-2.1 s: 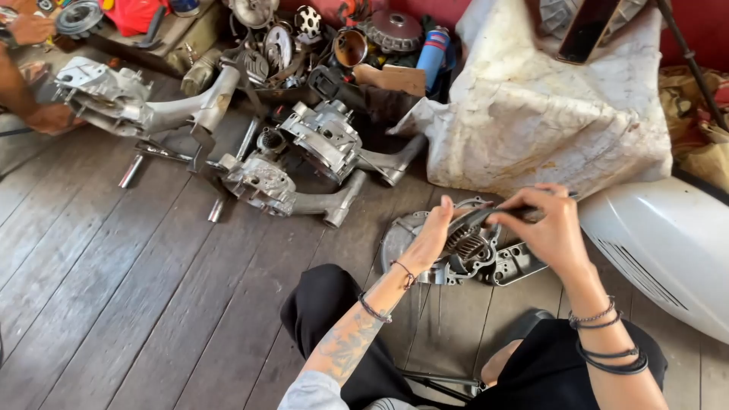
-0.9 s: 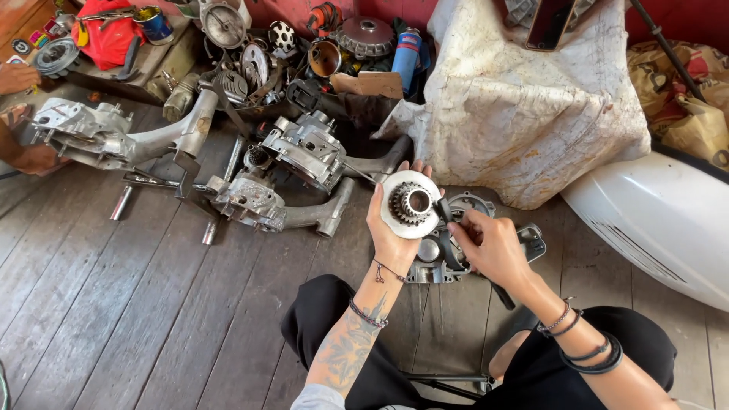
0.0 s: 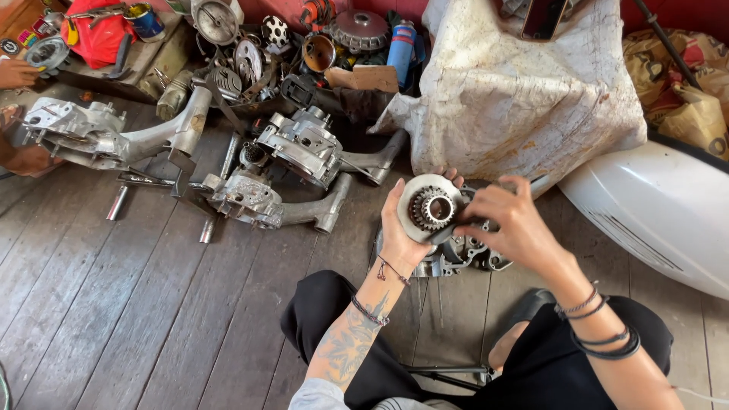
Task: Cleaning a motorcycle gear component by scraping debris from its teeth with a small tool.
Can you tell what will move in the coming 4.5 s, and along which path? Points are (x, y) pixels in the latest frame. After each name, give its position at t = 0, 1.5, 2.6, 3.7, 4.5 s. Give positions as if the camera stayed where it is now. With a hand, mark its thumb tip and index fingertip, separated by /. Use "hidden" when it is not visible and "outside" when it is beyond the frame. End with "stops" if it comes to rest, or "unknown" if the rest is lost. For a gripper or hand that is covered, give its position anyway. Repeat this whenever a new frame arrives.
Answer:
metal gear with round disc plate: (431, 210) (421, 210) (429, 212) (433, 210) (462, 238)
flat dark metal scraper blade: (484, 212) (458, 247) (527, 190) (516, 191) (496, 210)
left hand: (402, 182)/(441, 168) (391, 187)/(412, 174) (400, 202)/(436, 157) (403, 189)/(438, 167) (455, 203)/(478, 200)
right hand: (456, 230)/(465, 221) (433, 243)/(446, 246) (501, 191)/(514, 185) (494, 182)/(494, 188) (461, 230)/(478, 213)

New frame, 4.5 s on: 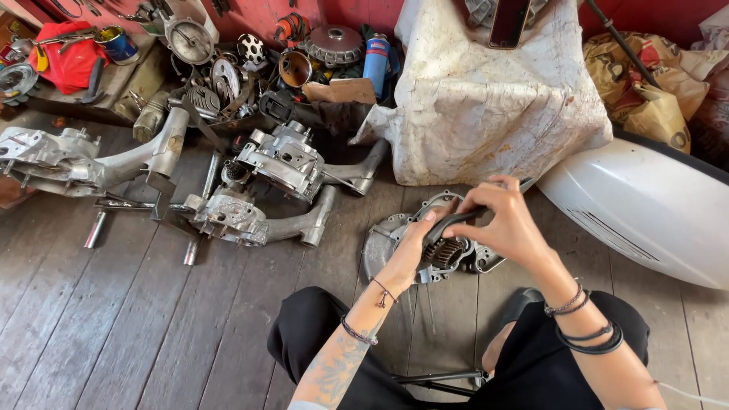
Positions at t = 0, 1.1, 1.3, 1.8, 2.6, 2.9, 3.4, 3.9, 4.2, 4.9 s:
metal gear with round disc plate: (445, 243) (396, 209) (407, 212) (409, 212) (412, 215) (414, 216) (416, 220) (431, 226) (472, 218) (449, 256)
flat dark metal scraper blade: (476, 213) (447, 271) (451, 268) (480, 216) (469, 224) (470, 227) (499, 197) (483, 230) (523, 194) (467, 223)
left hand: (436, 208)/(459, 204) (390, 195)/(387, 168) (401, 199)/(399, 171) (372, 192)/(398, 169) (371, 195)/(400, 177) (378, 195)/(403, 182) (372, 203)/(413, 182) (392, 205)/(428, 184) (447, 218)/(454, 210) (456, 215)/(449, 232)
right hand: (444, 235)/(460, 217) (433, 244)/(436, 234) (438, 240)/(443, 229) (459, 224)/(460, 218) (430, 247)/(446, 235) (433, 249)/(448, 238) (513, 188)/(496, 201) (459, 222)/(460, 233) (507, 188)/(502, 204) (454, 231)/(466, 240)

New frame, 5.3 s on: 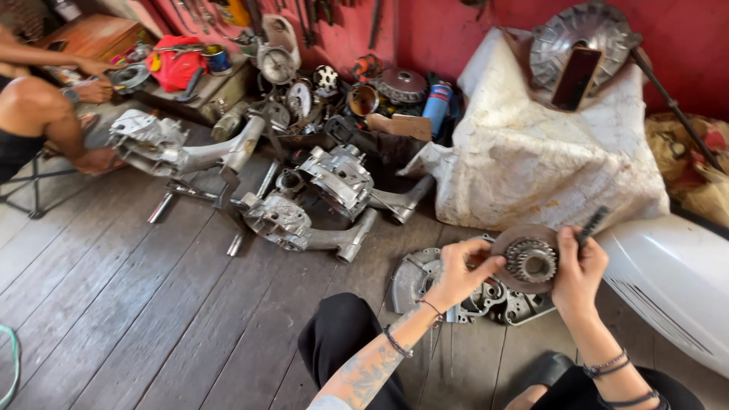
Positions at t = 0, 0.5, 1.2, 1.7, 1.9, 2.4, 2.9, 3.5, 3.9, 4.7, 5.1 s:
metal gear with round disc plate: (529, 259) (486, 241) (526, 250) (489, 245) (490, 241) (449, 234) (459, 255) (481, 321) (487, 387) outside outside
flat dark metal scraper blade: (584, 233) (531, 250) (577, 238) (533, 255) (535, 259) (520, 265) (525, 266) (526, 295) (571, 328) outside outside
left hand: (505, 260)/(504, 260) (462, 225)/(474, 226) (500, 255)/(506, 249) (466, 234)/(462, 229) (478, 247)/(473, 242) (415, 213)/(459, 205) (444, 229)/(478, 228) (464, 287)/(491, 285) (459, 359)/(498, 327) outside outside
right hand: (567, 229)/(561, 245) (511, 256)/(514, 265) (558, 230)/(551, 237) (521, 245)/(522, 263) (520, 246)/(521, 257) (523, 252)/(514, 233) (520, 269)/(512, 251) (490, 302)/(504, 291) (556, 321)/(556, 317) outside outside

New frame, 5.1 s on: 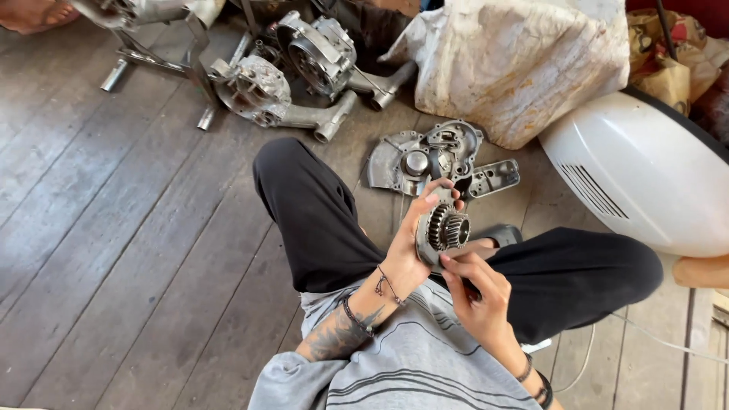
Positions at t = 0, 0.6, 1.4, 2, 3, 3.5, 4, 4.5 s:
metal gear with round disc plate: (440, 228) (432, 224) (422, 221) (435, 233) (399, 217) (392, 218) (418, 234) (431, 248)
flat dark metal scraper blade: (462, 278) (455, 271) (445, 282) (458, 283) (422, 272) (446, 257) (477, 241) (484, 227)
left hand: (436, 195)/(447, 185) (417, 180)/(441, 185) (409, 181)/(428, 187) (428, 190)/(446, 200) (384, 180)/(401, 185) (363, 196)/(415, 157) (395, 218)/(456, 170) (410, 205)/(469, 190)
right hand: (447, 267)/(445, 265) (437, 256)/(433, 256) (434, 276)/(428, 272) (436, 278)/(435, 273) (411, 265)/(408, 262) (438, 261)/(435, 257) (469, 235)/(463, 232) (468, 223)/(467, 229)

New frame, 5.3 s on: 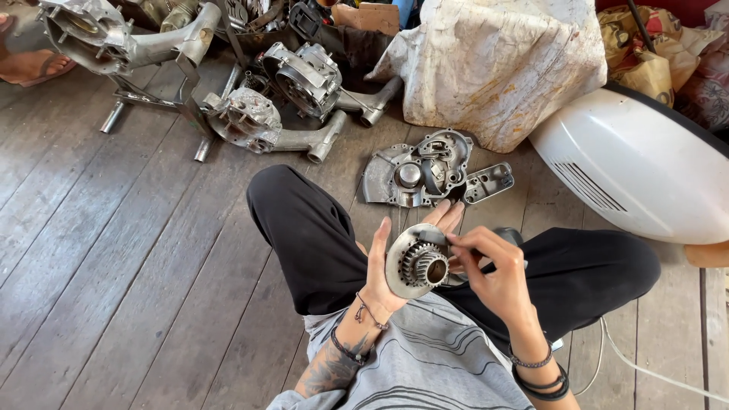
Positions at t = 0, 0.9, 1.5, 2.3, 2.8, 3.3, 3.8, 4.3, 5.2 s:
metal gear with round disc plate: (418, 262) (400, 248) (378, 241) (388, 243) (391, 246) (397, 245) (383, 241) (374, 237) (402, 241)
flat dark metal scraper blade: (469, 248) (441, 278) (430, 272) (414, 292) (412, 276) (409, 273) (402, 288) (401, 290) (425, 276)
left hand: (385, 221)/(448, 203) (359, 219)/(409, 181) (345, 231)/(371, 175) (363, 214)/(393, 181) (371, 222)/(399, 188) (376, 224)/(407, 189) (358, 219)/(392, 188) (347, 201)/(377, 174) (389, 216)/(416, 188)
right hand: (450, 246)/(446, 249) (429, 274)/(429, 269) (428, 278)/(429, 271) (403, 291)/(404, 288) (406, 275)/(404, 269) (407, 274)/(405, 269) (398, 290)/(397, 283) (390, 291)/(389, 286) (412, 278)/(408, 275)

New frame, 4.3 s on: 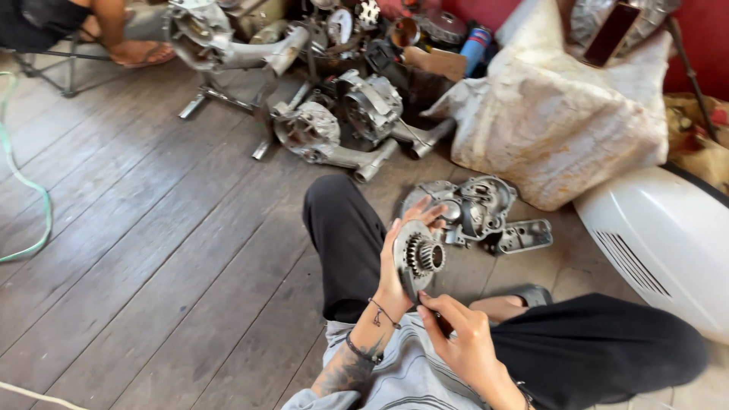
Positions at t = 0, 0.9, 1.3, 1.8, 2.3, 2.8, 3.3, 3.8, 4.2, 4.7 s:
metal gear with round disc plate: (417, 256) (441, 266) (444, 272) (438, 273) (434, 264) (444, 263) (486, 171) (532, 118) (516, 120) (498, 115)
flat dark metal scraper blade: (433, 312) (459, 304) (466, 316) (474, 320) (496, 294) (479, 245) (524, 154) (534, 143) (541, 135) (531, 157)
left hand: (400, 217)/(431, 199) (433, 240)/(463, 220) (434, 245)/(468, 229) (427, 241)/(462, 228) (417, 235)/(464, 210) (434, 234)/(473, 215) (482, 126)/(499, 127) (538, 157)/(522, 95) (533, 136)/(518, 103) (511, 126)/(494, 93)
right hand: (422, 310)/(422, 305) (445, 303)/(442, 299) (447, 308)/(444, 303) (457, 311)/(459, 316) (490, 295)/(486, 289) (477, 247)/(475, 234) (494, 170)/(497, 160) (543, 127)/(530, 139) (538, 144)/(541, 125) (519, 154)/(523, 152)

